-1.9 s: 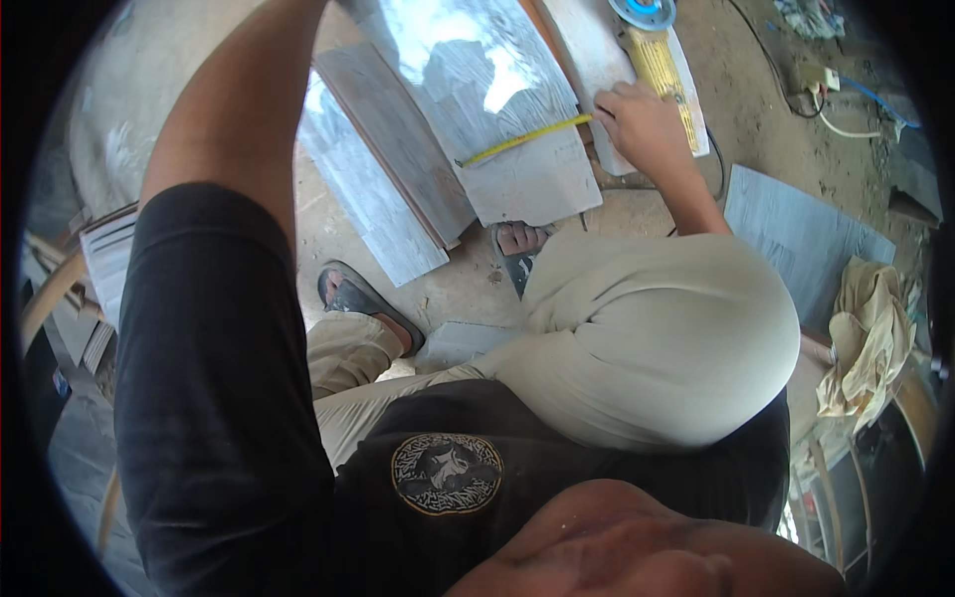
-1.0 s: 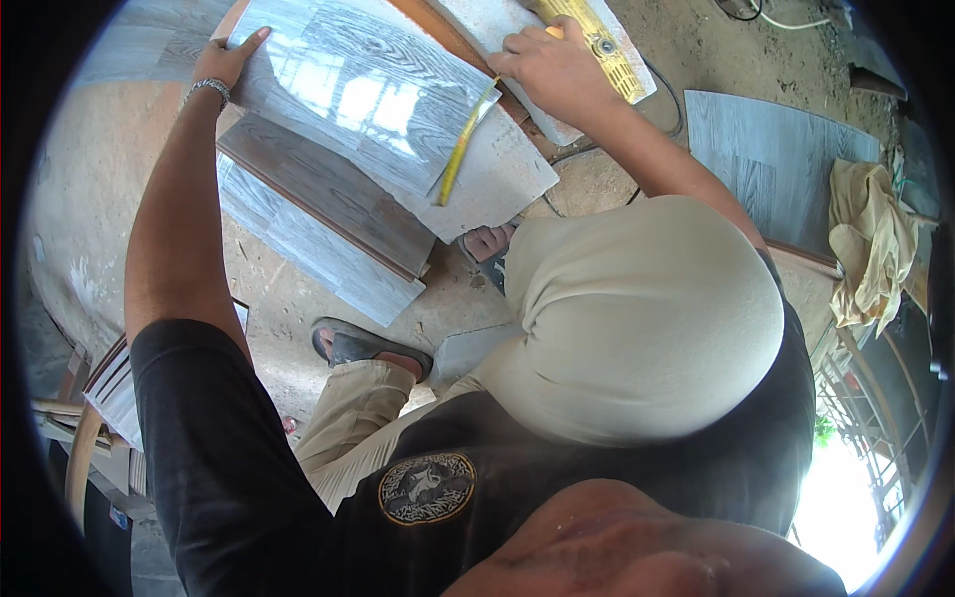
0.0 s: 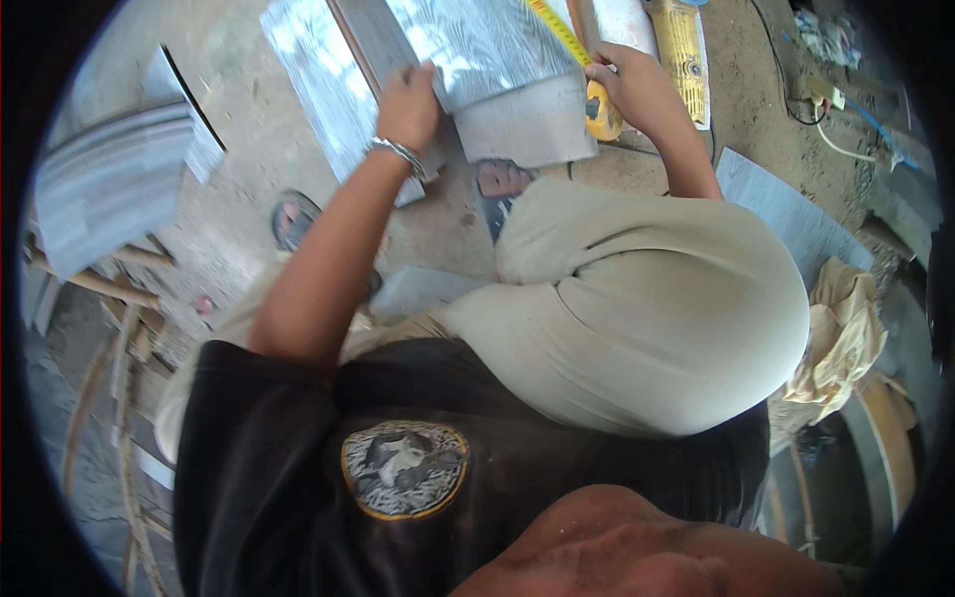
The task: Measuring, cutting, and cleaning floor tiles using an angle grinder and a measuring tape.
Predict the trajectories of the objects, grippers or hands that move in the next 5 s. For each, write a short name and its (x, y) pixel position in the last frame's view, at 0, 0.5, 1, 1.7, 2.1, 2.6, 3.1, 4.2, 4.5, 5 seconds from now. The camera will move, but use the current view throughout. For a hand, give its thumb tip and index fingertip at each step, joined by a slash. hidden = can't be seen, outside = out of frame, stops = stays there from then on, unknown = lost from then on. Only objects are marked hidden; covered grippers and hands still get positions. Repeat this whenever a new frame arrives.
yellow tape measure: (601, 110) (622, 91) (614, 76) (602, 56) (602, 58) (637, 86) (641, 92) (597, 42) (605, 45) (604, 71)
grey wood-grain tile: (485, 33) (473, 64) (461, 97) (479, 27) (463, 3) (449, 10) (288, 49) (285, 103) stops
left hand: (429, 58)/(414, 62) (455, 99)/(447, 91) (448, 91)/(436, 89) (414, 91)/(407, 76) (445, 60)/(409, 63) (396, 45)/(402, 59) (233, 111)/(257, 141) (259, 159)/(279, 184) (261, 156)/(279, 182) (278, 146)/(280, 171)
right hand: (587, 70)/(595, 65) (588, 44)/(588, 46) (591, 45)/(592, 46) (586, 58)/(591, 47) (593, 62)/(594, 49) (619, 76)/(618, 70) (626, 81)/(627, 78) (590, 49)/(597, 34) (600, 49)/(599, 34) (586, 59)/(585, 53)

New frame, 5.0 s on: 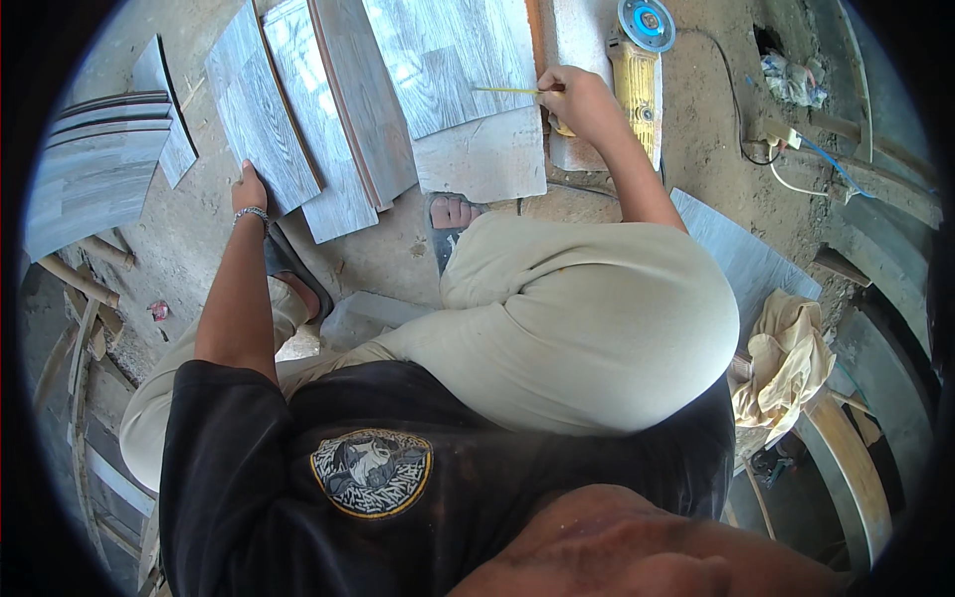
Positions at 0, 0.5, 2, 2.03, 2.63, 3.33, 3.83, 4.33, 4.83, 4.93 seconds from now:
yellow tape measure: (561, 113) (558, 111) (469, 168) (470, 167) (547, 107) (566, 103) (572, 86) (549, 94) (484, 153) (483, 153)
grey wood-grain tile: (452, 48) (452, 48) (452, 48) (452, 48) (452, 48) (452, 48) (452, 48) (452, 48) (434, 21) (442, 17)
left hand: (247, 159)/(246, 184) (381, 108)/(374, 78) (443, 185)/(445, 147) (439, 184)/(442, 147) (391, 119)/(385, 116) (386, 111)/(382, 110) (377, 84)/(369, 82) (401, 92)/(386, 72) (408, 107)/(393, 125) (407, 105)/(394, 120)
right hand: (545, 101)/(545, 95) (538, 136)/(571, 98) (469, 199)/(469, 154) (472, 195)/(472, 151) (542, 120)/(550, 96) (564, 111)/(575, 88) (567, 85)/(577, 62) (541, 110)/(556, 72) (473, 177)/(496, 134) (470, 179)/(499, 138)

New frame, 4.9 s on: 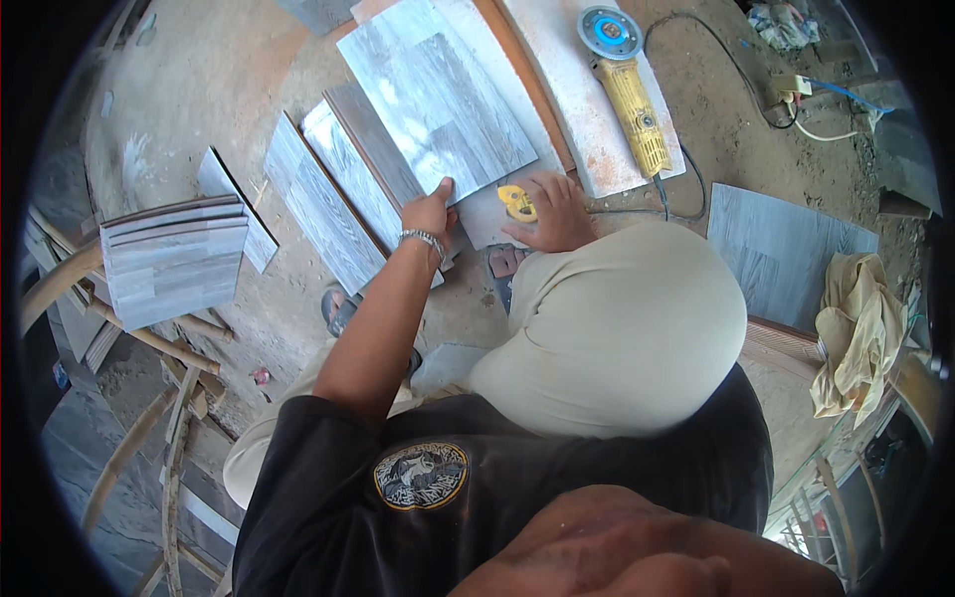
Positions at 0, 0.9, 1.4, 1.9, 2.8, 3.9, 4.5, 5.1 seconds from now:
yellow tape measure: (516, 203) (518, 202) (517, 209) (514, 209) (513, 209) (507, 221) (517, 227) (513, 218)
grey wood-grain tile: (437, 99) (352, 50) (367, 59) (374, 64) (358, 42) (429, 88) (488, 79) (496, 83)
yellow angle grinder with blue disc: (627, 101) (627, 101) (627, 101) (627, 101) (627, 101) (627, 101) (627, 101) (622, 82)
left hand: (443, 177)/(439, 191) (297, 100)/(321, 92) (321, 113)/(341, 103) (333, 122)/(351, 116) (296, 93)/(328, 82) (403, 148)/(414, 146) (466, 131)/(458, 161) (464, 64)/(441, 30)
right hand: (513, 228)/(525, 186) (513, 213)/(515, 176) (511, 227)/(509, 189) (512, 227)/(512, 189) (512, 227)/(514, 189) (507, 241)/(504, 209) (516, 260)/(530, 225) (608, 122)/(646, 101)

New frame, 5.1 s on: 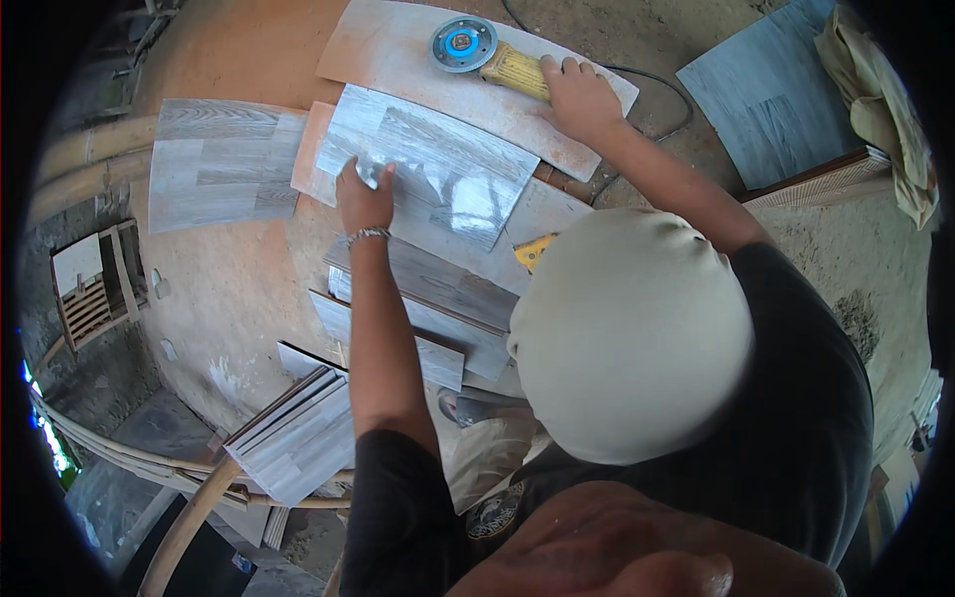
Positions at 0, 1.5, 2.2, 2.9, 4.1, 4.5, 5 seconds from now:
yellow angle grinder with blue disc: (515, 70) (463, 149) (449, 148) (468, 161) (477, 169) (480, 170) (485, 172)
left hand: (396, 165)/(359, 155) (539, 233)/(506, 221) (502, 206)/(498, 201) (457, 161)/(462, 152) (462, 174)/(468, 179) (475, 250)/(432, 189) (475, 253)/(432, 189)
right hand: (538, 110)/(550, 64) (467, 195)/(482, 166) (450, 191)/(465, 171) (484, 199)/(494, 168) (493, 205)/(505, 177) (492, 206)/(506, 178) (498, 206)/(512, 180)

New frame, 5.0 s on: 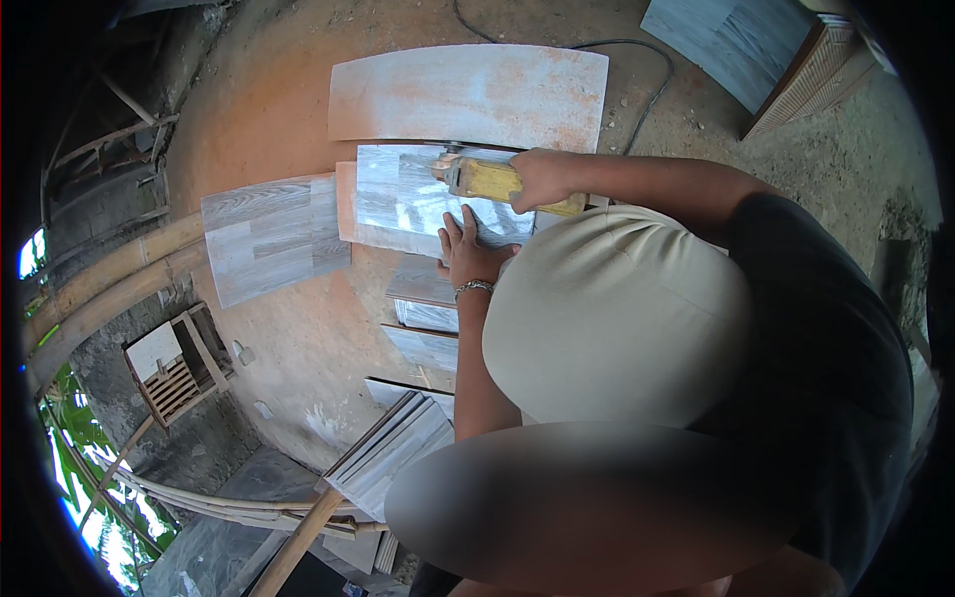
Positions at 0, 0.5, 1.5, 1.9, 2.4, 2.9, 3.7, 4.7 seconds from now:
yellow angle grinder with blue disc: (498, 181) (502, 181) (511, 182) (515, 182) (522, 184) (527, 184) (535, 186) (546, 188)
right hand: (519, 208)/(528, 180) (525, 209)/(532, 181) (538, 213)/(544, 184) (544, 214)/(549, 184) (550, 214)/(554, 185) (558, 212)/(558, 187) (565, 218)/(561, 185) (571, 215)/(578, 191)

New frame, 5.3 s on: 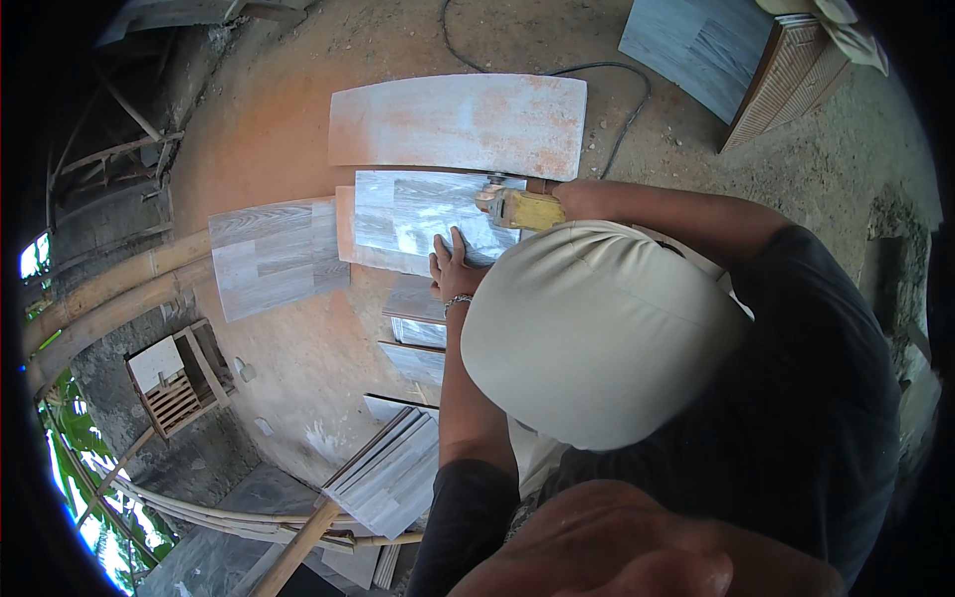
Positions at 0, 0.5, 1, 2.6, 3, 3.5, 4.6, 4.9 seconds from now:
grey wood-grain tile: (437, 216) (437, 216) (437, 216) (437, 216) (437, 216) (431, 218) (347, 248) (350, 250)
yellow angle grinder with blue disc: (534, 210) (536, 211) (535, 210) (482, 142) (490, 98) stops
right hand: (555, 238)/(562, 211) (562, 231)/(570, 215) (557, 239)/(551, 208) (492, 162)/(501, 150) (524, 121)/(524, 84) stops

